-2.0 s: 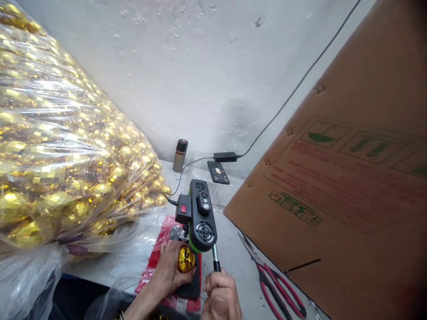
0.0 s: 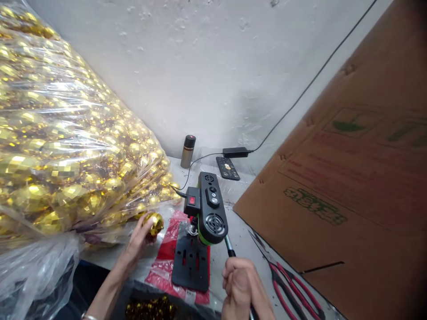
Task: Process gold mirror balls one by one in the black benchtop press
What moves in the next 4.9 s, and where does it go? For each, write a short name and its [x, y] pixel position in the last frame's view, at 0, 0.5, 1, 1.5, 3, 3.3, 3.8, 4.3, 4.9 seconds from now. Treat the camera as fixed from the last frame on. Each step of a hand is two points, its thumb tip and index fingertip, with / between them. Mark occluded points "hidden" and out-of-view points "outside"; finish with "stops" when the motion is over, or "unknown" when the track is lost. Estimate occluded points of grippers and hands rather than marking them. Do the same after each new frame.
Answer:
black press lever handle: [233, 258] [233, 258] [233, 257] [228, 264] [218, 266] [232, 257] hidden hidden [231, 259]
gold mirror ball: [154, 224] [189, 252] [193, 256] [193, 256] [194, 254] [191, 258] hidden hidden hidden
left hand: [153, 217]/[155, 216] [191, 260]/[191, 241] [195, 264]/[195, 244] [196, 265]/[195, 247] [198, 262]/[195, 244] [195, 273]/[193, 247] [133, 223]/[141, 214] [147, 217]/[145, 215] [181, 245]/[178, 233]
right hand: [238, 266]/[224, 290] [235, 267]/[225, 294] [237, 271]/[224, 301] [232, 284]/[215, 301] [218, 291]/[205, 297] [236, 272]/[220, 288] unknown

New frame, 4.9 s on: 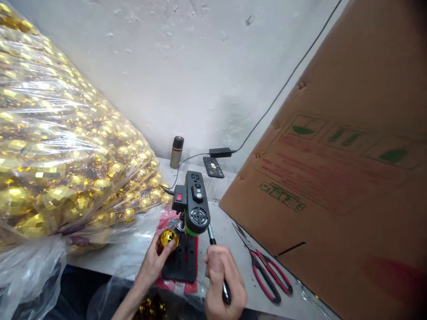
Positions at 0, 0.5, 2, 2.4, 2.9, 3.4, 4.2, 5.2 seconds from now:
black press lever handle: [213, 244] [213, 246] [211, 250] [211, 251] [205, 253] [213, 241] [211, 246] [212, 245]
gold mirror ball: [169, 240] [179, 249] [184, 248] [184, 248] [185, 248] [171, 272] hidden hidden
left hand: [172, 240]/[168, 231] [184, 257]/[182, 240] [186, 257]/[185, 242] [187, 257]/[185, 240] [187, 257]/[186, 241] [171, 281]/[173, 256] [149, 209]/[152, 204] [163, 232]/[163, 231]
right hand: [213, 256]/[204, 275] [214, 259]/[203, 279] [214, 269]/[200, 282] [213, 269]/[199, 280] [204, 273]/[193, 278] [217, 247]/[207, 265] [213, 257]/[200, 274] [213, 257]/[203, 274]

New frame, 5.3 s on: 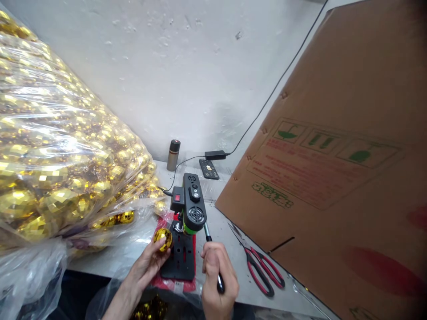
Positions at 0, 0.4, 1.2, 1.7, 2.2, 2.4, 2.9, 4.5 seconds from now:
gold mirror ball: [163, 240] [167, 243] [180, 248] [181, 248] [181, 248] [181, 249] [182, 249] hidden
left hand: [166, 237]/[162, 234] [174, 241]/[170, 234] [185, 255]/[182, 240] [186, 256]/[183, 243] stops
right hand: [211, 251]/[202, 267] [213, 247]/[203, 264] [213, 244]/[204, 261] [211, 253]/[202, 271] [212, 263]/[198, 278] [214, 262]/[199, 276] [212, 264]/[198, 276] [215, 236]/[206, 260]

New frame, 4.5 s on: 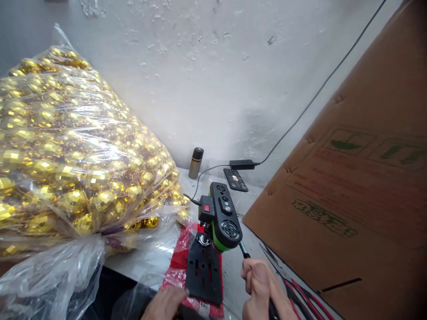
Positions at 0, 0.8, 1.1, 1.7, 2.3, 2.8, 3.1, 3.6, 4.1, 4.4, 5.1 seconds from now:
black press lever handle: [248, 258] [243, 263] [246, 261] [248, 260] [253, 254] [251, 256] [245, 267] [243, 270] [242, 270] [241, 271] [249, 256]
gold mirror ball: [152, 221] [161, 223] [175, 255] [194, 262] [200, 258] [206, 262] [206, 264] [206, 264] [206, 263] [206, 264] [203, 268]
right hand: [256, 261]/[244, 287] [248, 273]/[239, 294] [249, 270]/[241, 291] [250, 270]/[242, 291] [254, 256]/[253, 286] [254, 265]/[248, 289] [249, 286]/[237, 304] [251, 291]/[234, 303] [249, 296]/[232, 305] [249, 296]/[231, 305] [253, 270]/[242, 287]

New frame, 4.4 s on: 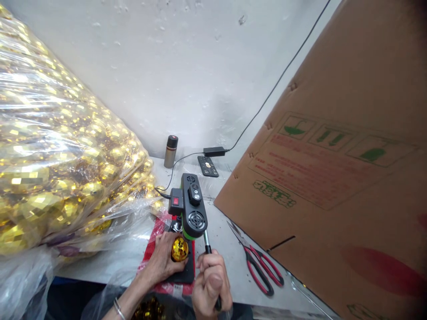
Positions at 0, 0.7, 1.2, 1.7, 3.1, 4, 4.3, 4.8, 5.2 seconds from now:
black press lever handle: [208, 252] [213, 239] [211, 244] [213, 236] [214, 240] [209, 251] stops
gold mirror ball: hidden hidden [156, 213] [150, 219] [176, 247] [180, 249] stops
left hand: [182, 259]/[182, 243] [180, 270]/[179, 243] [162, 211]/[160, 207] [156, 222]/[152, 211] [180, 256]/[179, 239] [184, 258]/[182, 244] [183, 258]/[182, 243] stops
right hand: [214, 274]/[199, 284] [216, 251]/[206, 269] [213, 256]/[205, 278] [216, 239]/[214, 266] [216, 248]/[208, 269] [213, 271]/[200, 283] [214, 271]/[199, 283] [213, 272]/[198, 281] [212, 271]/[197, 280]

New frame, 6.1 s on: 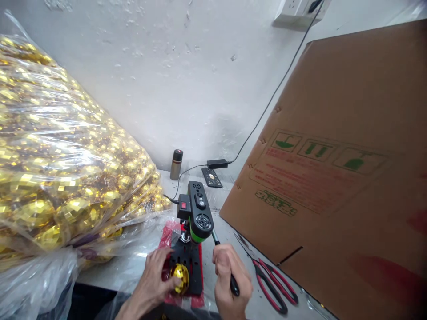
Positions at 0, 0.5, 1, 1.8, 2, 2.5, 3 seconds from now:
black press lever handle: [218, 244] [217, 248] [220, 238] [220, 243] [219, 247] [216, 255] [216, 256]
gold mirror ball: hidden hidden [170, 245] [185, 257] [187, 260] stops
left hand: [179, 271]/[176, 252] [166, 209]/[165, 208] [171, 242]/[170, 233] [190, 267]/[188, 250] [189, 270]/[189, 253] stops
right hand: [221, 252]/[214, 269] [218, 258]/[212, 276] [222, 241]/[219, 265] [222, 252]/[215, 270] [221, 258]/[214, 275] [221, 272]/[208, 286] [222, 274]/[207, 287]

